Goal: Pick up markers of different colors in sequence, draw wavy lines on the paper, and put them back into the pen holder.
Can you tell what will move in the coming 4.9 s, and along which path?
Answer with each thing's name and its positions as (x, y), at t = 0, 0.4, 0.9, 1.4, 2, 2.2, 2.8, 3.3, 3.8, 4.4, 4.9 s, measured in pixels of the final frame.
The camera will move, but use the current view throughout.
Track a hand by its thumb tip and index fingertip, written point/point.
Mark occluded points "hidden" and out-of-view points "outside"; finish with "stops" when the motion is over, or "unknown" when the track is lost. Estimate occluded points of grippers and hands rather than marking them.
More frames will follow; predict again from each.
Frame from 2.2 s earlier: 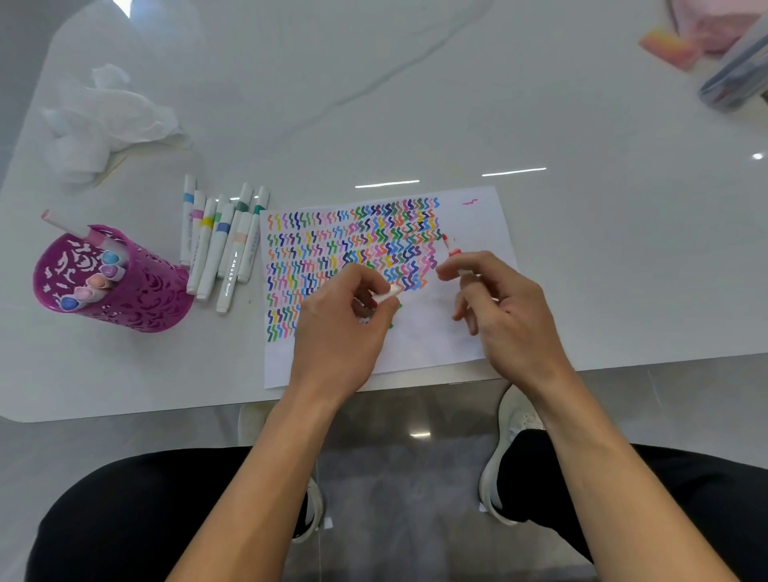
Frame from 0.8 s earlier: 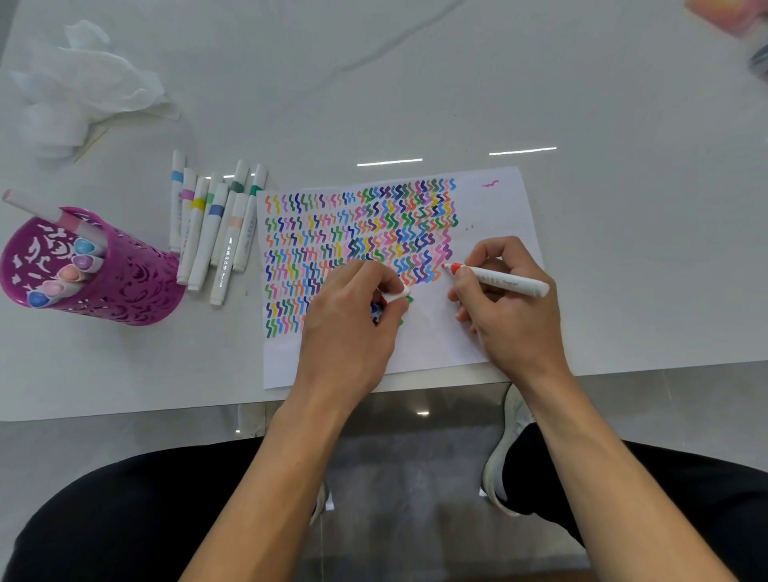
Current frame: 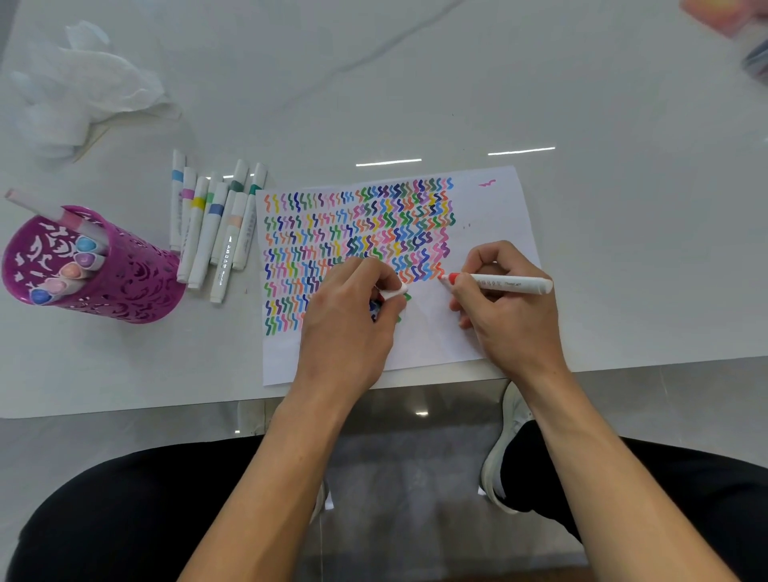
white marker with red band: (498, 283) (510, 282) (491, 283) (462, 274) (453, 274) (403, 244) (61, 228) (39, 240) (65, 252) (91, 263) (91, 263)
white cap of red marker: (395, 290) (398, 285) (393, 280) (394, 285) (381, 281) (344, 259) outside (7, 243) hidden hidden hidden
left hand: (403, 297)/(394, 288) (404, 288)/(396, 282) (378, 279)/(386, 263) (377, 276)/(394, 272) (386, 277)/(396, 272) (357, 265)/(353, 249) outside (13, 247)/outside (67, 255)/(79, 235) (243, 282)/(236, 245) (229, 296)/(209, 266)
right hand: (454, 274)/(466, 275) (462, 265)/(478, 256) (446, 277)/(448, 274) (426, 280)/(422, 276) (424, 281)/(414, 270) (433, 270)/(434, 259) (447, 269)/(440, 268) (439, 275)/(431, 273) (438, 274)/(430, 271) (440, 272)/(436, 268) (441, 272)/(438, 266)

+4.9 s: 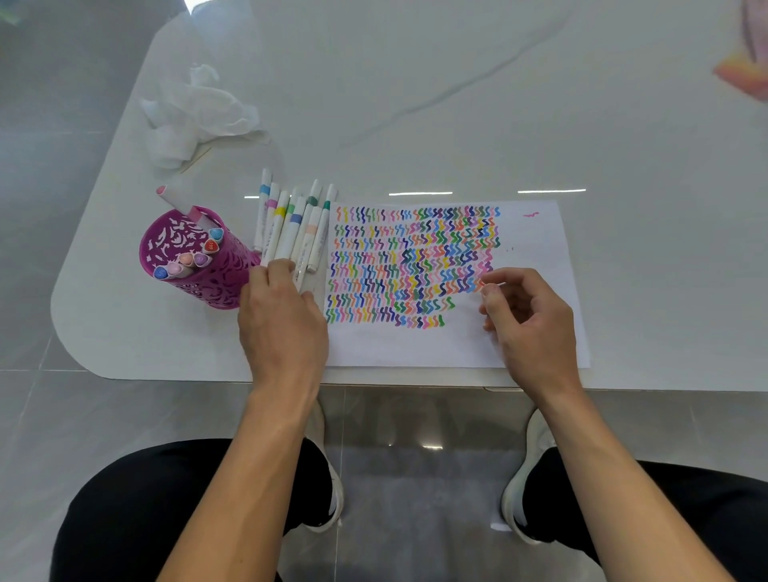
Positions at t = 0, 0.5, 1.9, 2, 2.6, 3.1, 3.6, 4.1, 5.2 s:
white marker with peach band: (307, 246) (306, 239) (497, 300) (506, 309) (502, 322) (531, 278) (557, 280) (542, 299) (541, 306)
white cap of peach marker: hidden hidden (468, 278) (467, 289) (454, 285) (444, 283) (444, 293) (438, 293) (433, 291)
left hand: (302, 292)/(288, 264) (296, 272)/(286, 253) (468, 291)/(462, 246) (469, 291)/(471, 257) (460, 303)/(478, 299) (453, 286)/(455, 271) (445, 299)/(449, 285) (440, 294)/(445, 283) (437, 290)/(444, 280)
right hand: (488, 285)/(485, 281) (487, 287)/(484, 281) (490, 301)/(480, 292) (491, 306)/(479, 296) (473, 312)/(483, 329) (528, 289)/(526, 265) (530, 262)/(513, 265) (510, 278)/(523, 286) (502, 283)/(522, 296)

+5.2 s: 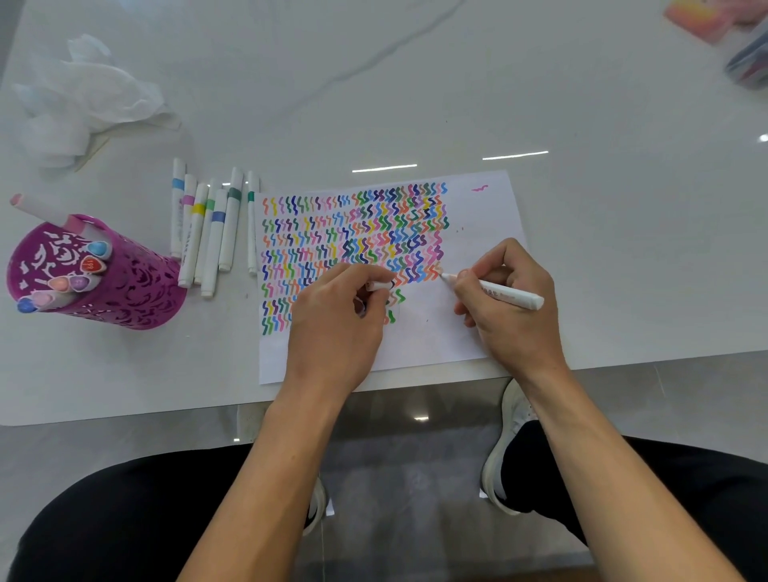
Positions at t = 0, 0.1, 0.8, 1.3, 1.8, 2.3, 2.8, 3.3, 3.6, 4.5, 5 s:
white marker with peach band: (496, 292) (496, 292) (505, 257) (493, 262) (483, 266) (464, 269) (317, 259) outside (54, 236) (78, 253) (89, 261)
white cap of peach marker: (379, 286) (379, 286) (382, 274) (405, 279) (408, 281) (399, 287) (292, 248) outside (51, 231) hidden hidden
left hand: (383, 284)/(390, 272) (383, 283)/(390, 273) (388, 275)/(387, 258) (405, 286)/(410, 269) (411, 287)/(418, 272) (404, 290)/(413, 270) (304, 248)/(293, 240) outside (42, 234)/(36, 206) (200, 242)/(172, 206) (235, 287)/(212, 263)
right hand: (454, 269)/(475, 282) (458, 266)/(477, 278) (476, 246)/(462, 245) (462, 254)/(451, 254) (455, 261)/(447, 263) (441, 264)/(431, 266) (426, 270)/(426, 262) (426, 279)/(421, 268) (431, 278)/(427, 267) (433, 276)/(431, 269) (445, 269)/(440, 263)

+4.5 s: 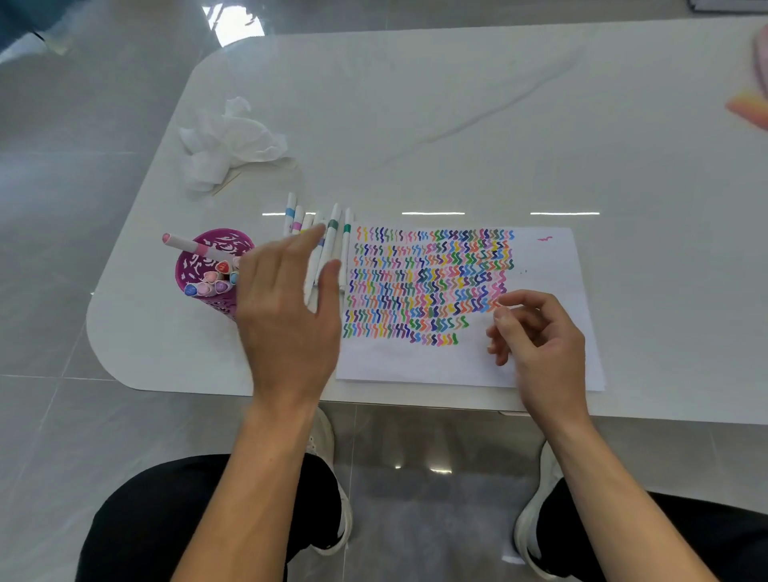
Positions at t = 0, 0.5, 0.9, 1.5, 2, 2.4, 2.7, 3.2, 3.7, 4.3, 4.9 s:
white marker with teal band: (344, 248) (344, 248) (344, 248) (351, 265) (358, 246) (469, 284) (502, 303) (510, 328) (523, 341) (526, 346) (535, 341)
white cap of teal marker: hidden hidden hidden (355, 234) (369, 201) (493, 253) (520, 264) (479, 310) (493, 327) (499, 333) (493, 322)
left hand: (327, 259)/(313, 230) (331, 300)/(314, 278) (349, 294)/(347, 268) (349, 295)/(336, 286) (356, 278)/(347, 267) (442, 325)/(444, 312) (489, 350)/(486, 332) (486, 316)/(486, 284) (494, 330)/(505, 315) (484, 329)/(505, 322) (479, 317)/(496, 308)
right hand: (501, 312)/(500, 305) (513, 306)/(509, 301) (515, 309)/(516, 303) (523, 307)/(520, 301) (521, 309)/(515, 304) (511, 300)/(497, 293) (505, 302)/(501, 293) (504, 329)/(496, 316) (502, 337)/(501, 327) (500, 333)/(515, 351) (500, 328)/(518, 340)

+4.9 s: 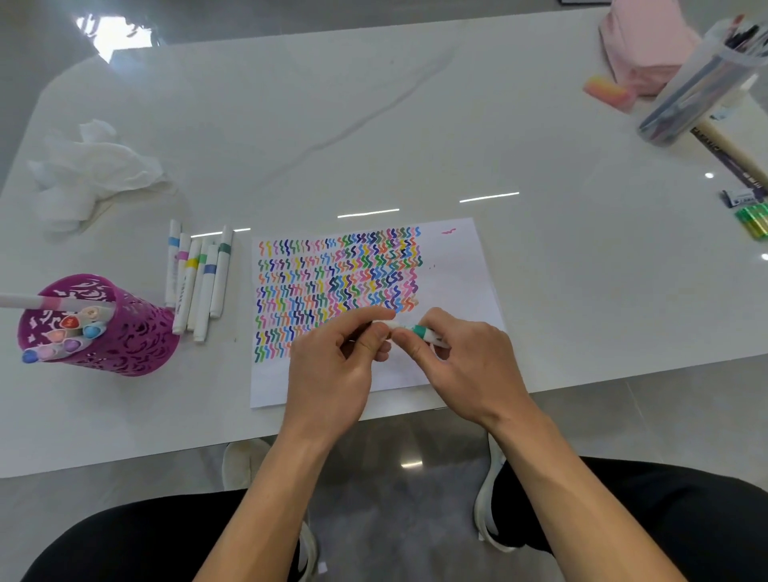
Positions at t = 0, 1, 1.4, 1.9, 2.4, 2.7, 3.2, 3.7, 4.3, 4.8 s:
white marker with teal band: (434, 338) (451, 318) (452, 324) (453, 322) (458, 326) (464, 324) (451, 313) (441, 299) (424, 294) (410, 294)
white cap of teal marker: (391, 326) (348, 330) (348, 330) (347, 330) (348, 329) (348, 329) (354, 316) (347, 313) (360, 314) (351, 313)
left hand: (377, 324)/(391, 312) (355, 338)/(347, 330) (354, 337)/(346, 329) (355, 337)/(347, 329) (355, 338)/(347, 328) (354, 335)/(348, 329) (358, 317)/(359, 308) (344, 315)/(350, 301) (348, 307)/(362, 303) (344, 312)/(357, 300)
right hand: (396, 332)/(420, 339) (419, 302)/(422, 298) (424, 312)/(440, 315) (428, 308)/(441, 315) (429, 314)/(444, 320) (435, 308)/(448, 308) (409, 307)/(409, 300) (413, 293)/(398, 295) (404, 294)/(406, 294) (396, 296)/(391, 291)

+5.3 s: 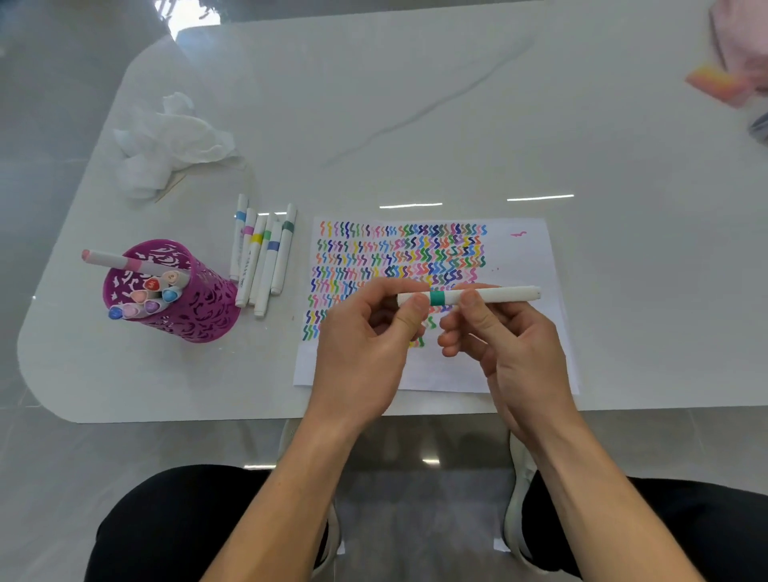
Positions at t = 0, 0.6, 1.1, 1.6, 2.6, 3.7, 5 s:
white marker with teal band: (469, 296) (139, 226) (155, 256) (173, 272) stops
white marker with slate-blue band: (268, 268) (268, 268) (268, 268) (268, 268) (274, 270) (429, 292) (478, 341)
white cap of teal marker: (413, 300) (100, 241) (148, 254) hidden hidden hidden hidden
left hand: (418, 296)/(426, 289) (111, 235)/(100, 221) (149, 260)/(144, 230) (184, 265)/(171, 241) (278, 328)/(266, 281) (411, 340)/(418, 307) (445, 316)/(460, 321)
right hand: (468, 294)/(452, 294) (484, 285)/(481, 288) (472, 283)/(468, 287) (470, 286)/(465, 291) (477, 290)/(473, 291) (454, 291)/(447, 281) (456, 332)/(473, 348)

